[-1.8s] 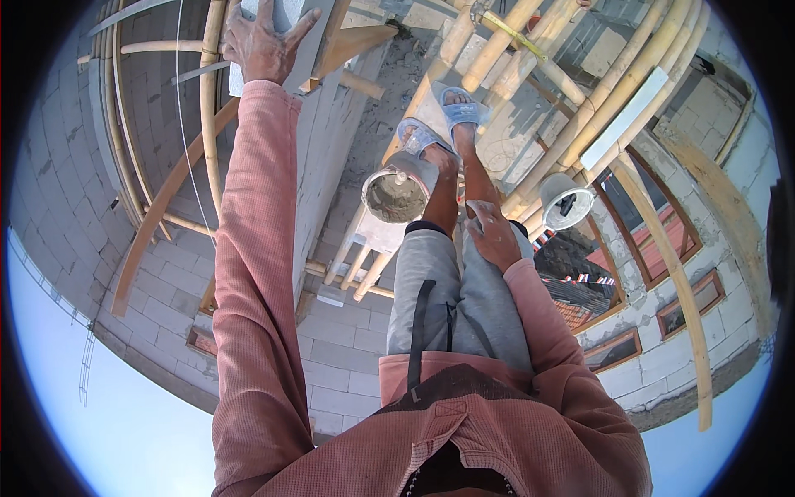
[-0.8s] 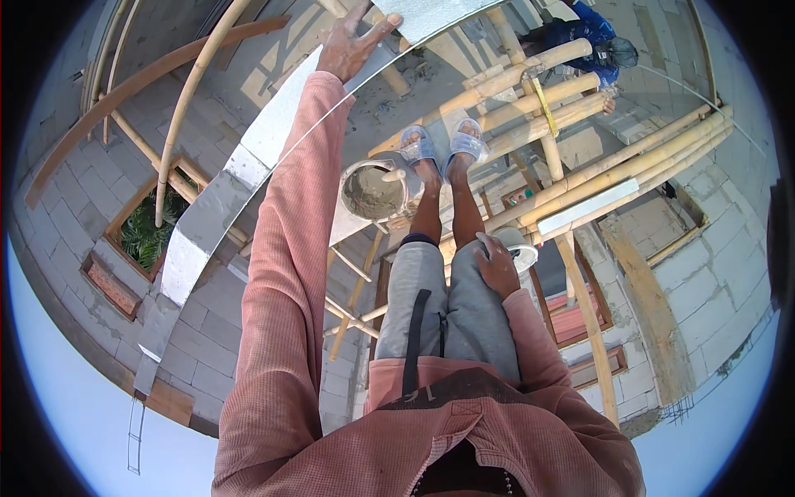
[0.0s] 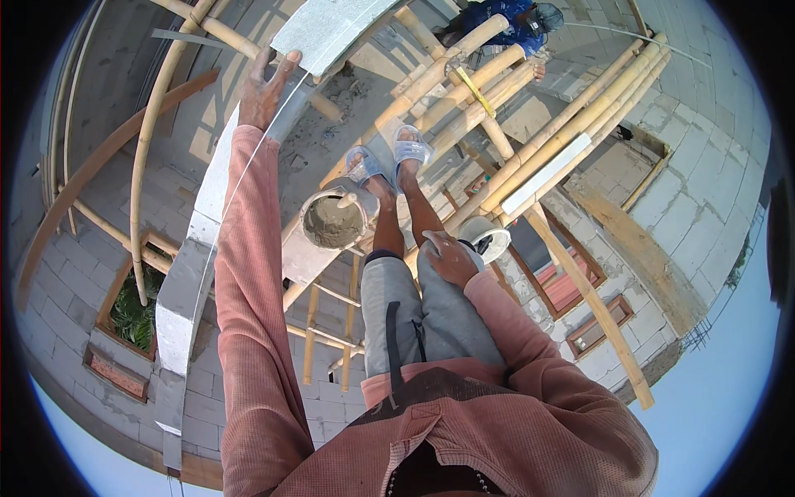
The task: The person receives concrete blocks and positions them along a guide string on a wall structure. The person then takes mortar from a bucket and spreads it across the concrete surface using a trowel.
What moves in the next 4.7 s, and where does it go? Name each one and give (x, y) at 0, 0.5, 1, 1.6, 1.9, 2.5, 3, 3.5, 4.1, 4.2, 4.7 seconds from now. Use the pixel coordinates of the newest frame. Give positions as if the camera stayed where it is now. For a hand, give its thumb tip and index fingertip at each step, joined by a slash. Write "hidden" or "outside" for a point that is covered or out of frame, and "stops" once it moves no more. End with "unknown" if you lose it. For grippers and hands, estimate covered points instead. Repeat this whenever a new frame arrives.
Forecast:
white concrete block: (333, 22) (337, 17) (328, 29) (333, 15) (337, 17) (345, 6) (327, 20) (329, 22) (315, 37) stops
left hand: (298, 58)/(275, 42) (300, 52)/(278, 42) (338, 80)/(266, 41) (325, 80)/(266, 40) (321, 85)/(267, 44) (317, 88)/(253, 47) (317, 81)/(262, 42) (320, 80)/(263, 40) (322, 85)/(257, 41) (322, 84)/(256, 42) (321, 86)/(250, 48)
right hand: (428, 250)/(427, 230) (430, 249)/(431, 229) outside outside outside (301, 76)/(314, 68) (384, 130)/(385, 127) (372, 88)/(372, 77) (397, 130)/(399, 116) (390, 135)/(393, 119) (421, 201)/(422, 185)

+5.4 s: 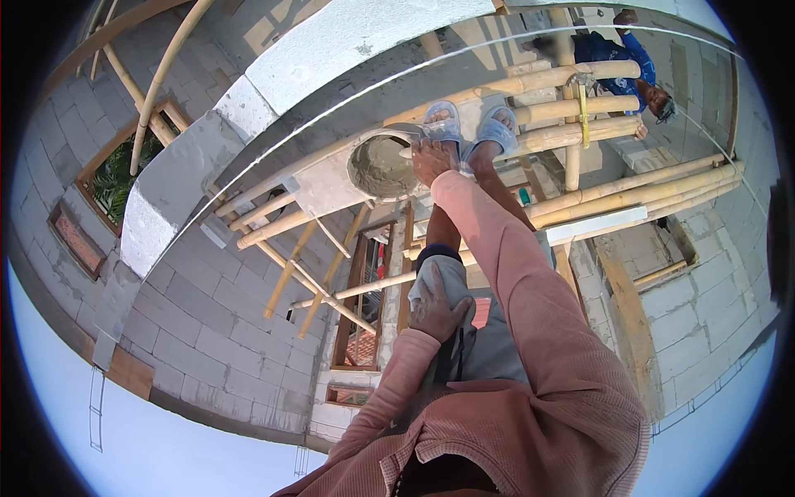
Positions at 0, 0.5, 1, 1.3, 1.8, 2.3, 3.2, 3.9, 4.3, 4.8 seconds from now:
reddish mortar bucket: (384, 165) (384, 165) (384, 165) (384, 165) (384, 165) (380, 182) (375, 179) (372, 187) stops
wooden-handled trowel: (401, 155) (401, 155) (414, 149) (420, 168) (412, 144) (398, 138) (390, 159) (489, 134) (603, 142) (622, 57)
left hand: (469, 302)/(430, 264) (468, 294)/(428, 266) (501, 285)/(458, 264) (506, 262)/(471, 256) (433, 160)/(446, 151) (375, 209)/(385, 203) (366, 199)/(365, 195) (371, 211)/(375, 212) (468, 278)/(442, 242) (453, 272)/(425, 228)
right hand: (409, 164)/(416, 148) (432, 198)/(426, 181) (448, 152)/(437, 137) (437, 186)/(449, 174) (428, 162)/(442, 137) (407, 136)/(396, 115) (395, 161)/(414, 144) (516, 164)/(531, 166) (595, 181)/(587, 184) (621, 86)/(620, 87)

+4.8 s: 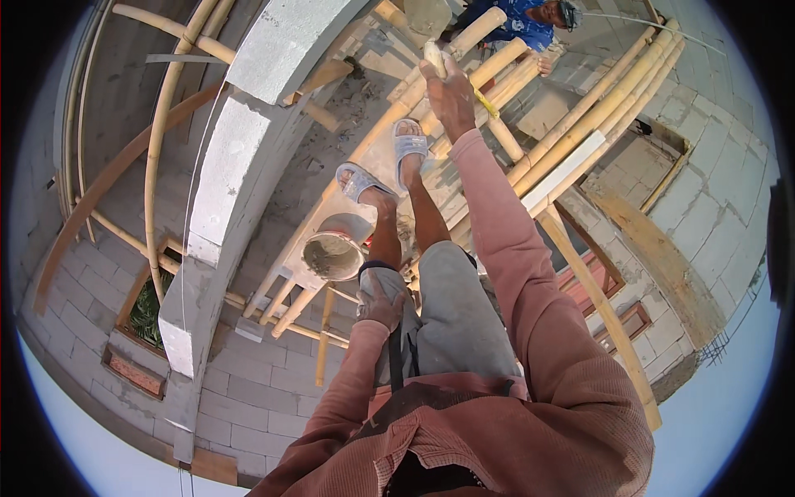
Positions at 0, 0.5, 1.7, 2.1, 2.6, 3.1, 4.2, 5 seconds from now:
wooden-handled trowel: (429, 31) (397, 65) (343, 140) (307, 130) (306, 134) (295, 120) (384, 23) (426, 9)
left hand: (402, 296)/(365, 272) (401, 293)/(365, 272) (393, 298)/(360, 278) (392, 297)/(359, 276) (401, 292)/(366, 273) (409, 293)/(373, 276) (412, 283)/(374, 270) (400, 278)/(361, 263)
right hand: (424, 66)/(441, 60) (392, 110)/(413, 91) (376, 166)/(378, 167) (331, 191)/(334, 167) (345, 200)/(338, 160) (326, 183)/(315, 154) (400, 89)/(396, 58) (463, 57)/(431, 58)

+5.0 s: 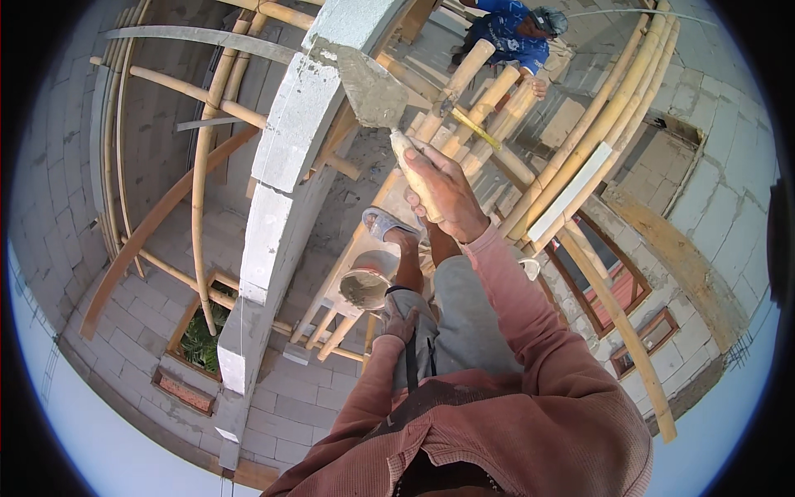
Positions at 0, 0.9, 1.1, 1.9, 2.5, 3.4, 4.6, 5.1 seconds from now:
wooden-handled trowel: (383, 109) (682, 126) hidden (335, 44) outside (465, 128) (449, 114) (466, 121)
left hand: (418, 308)/(385, 296) (282, 205)/(262, 245) (283, 207)/(262, 247) (286, 200)/(264, 242) (287, 197)/(263, 240) (307, 164)/(249, 144) (308, 161)/(256, 139) (316, 160)/(258, 136)
right hand: (413, 152)/(398, 146) (691, 177)/(666, 134) unknown

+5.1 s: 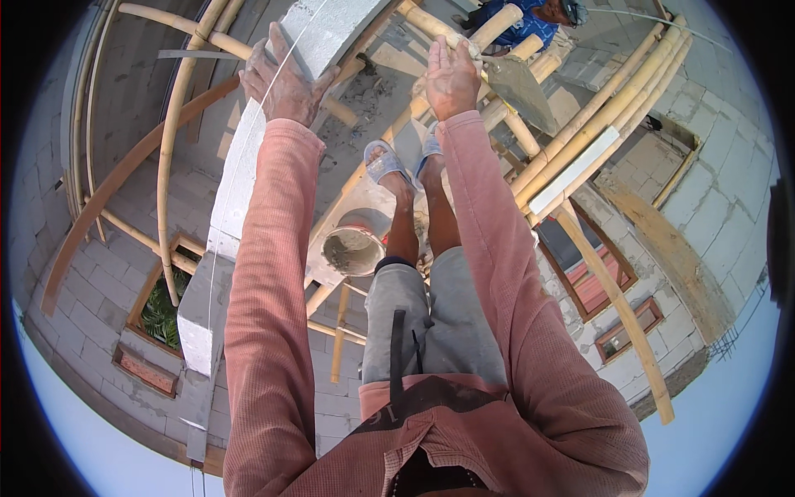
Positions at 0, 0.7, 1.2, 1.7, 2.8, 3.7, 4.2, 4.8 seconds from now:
reddish mortar bucket: (354, 247) (354, 247) (354, 247) (354, 247) (343, 250) (393, 183) (379, 184) (319, 293)
wooden-handled trowel: (494, 72) (518, 65) (532, 73) (462, 210) (412, 209) (421, 177) stops
yellow-handled hammer: (485, 83) (485, 83) (485, 83) (485, 83) (485, 83) (487, 75) (409, 158) (343, 236)
left hand: (336, 72)/(271, 30) (322, 95)/(258, 55) (336, 105)/(259, 76) (366, 290)/(378, 287) (367, 262)/(367, 254) (399, 228)/(400, 216) (396, 226)/(396, 213) (355, 335)/(350, 322)
right hand: (468, 46)/(469, 43) (477, 45)/(489, 41) (506, 75)/(494, 66) (464, 231)/(462, 232) (437, 254)/(437, 228) (497, 101)/(502, 95) (471, 93)/(474, 84) (337, 255)/(340, 253)

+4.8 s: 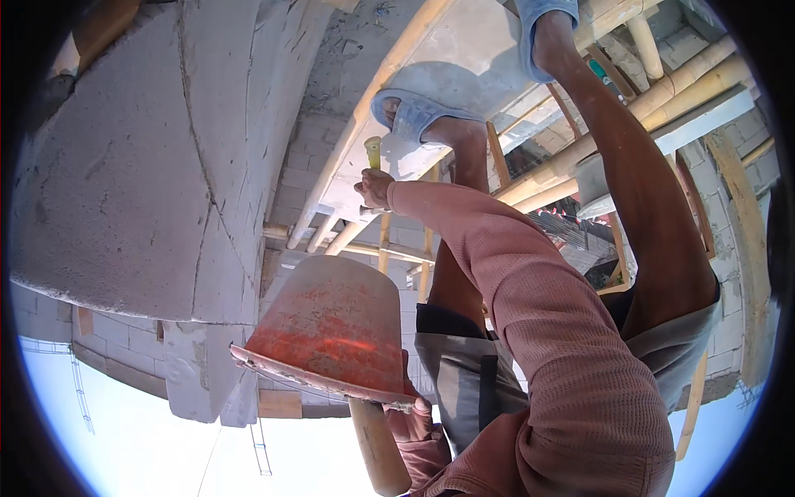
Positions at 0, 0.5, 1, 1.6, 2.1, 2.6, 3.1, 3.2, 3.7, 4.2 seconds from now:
reddish mortar bucket: (329, 333) (332, 325) (411, 270) (672, 56) (705, 56) (726, 111) hidden hidden hidden hidden
wooden-handled trowel: (376, 441) (376, 441) (376, 441) (744, 101) hidden hidden (705, 143) (732, 171) hidden hidden
yellow-handled hammer: (373, 168) (373, 148) (375, 160) (378, 182) stops
left hand: (386, 402)/(380, 361) (371, 394)/(376, 356) (449, 375)/(447, 321) (583, 285)/(516, 175) (567, 315)/(528, 213) (609, 301)/(602, 253) (581, 323)/(582, 248) (591, 319)/(600, 274) unknown
right hand: (368, 194)/(371, 192) (367, 179)/(367, 177) (735, 316)/(657, 263) unknown

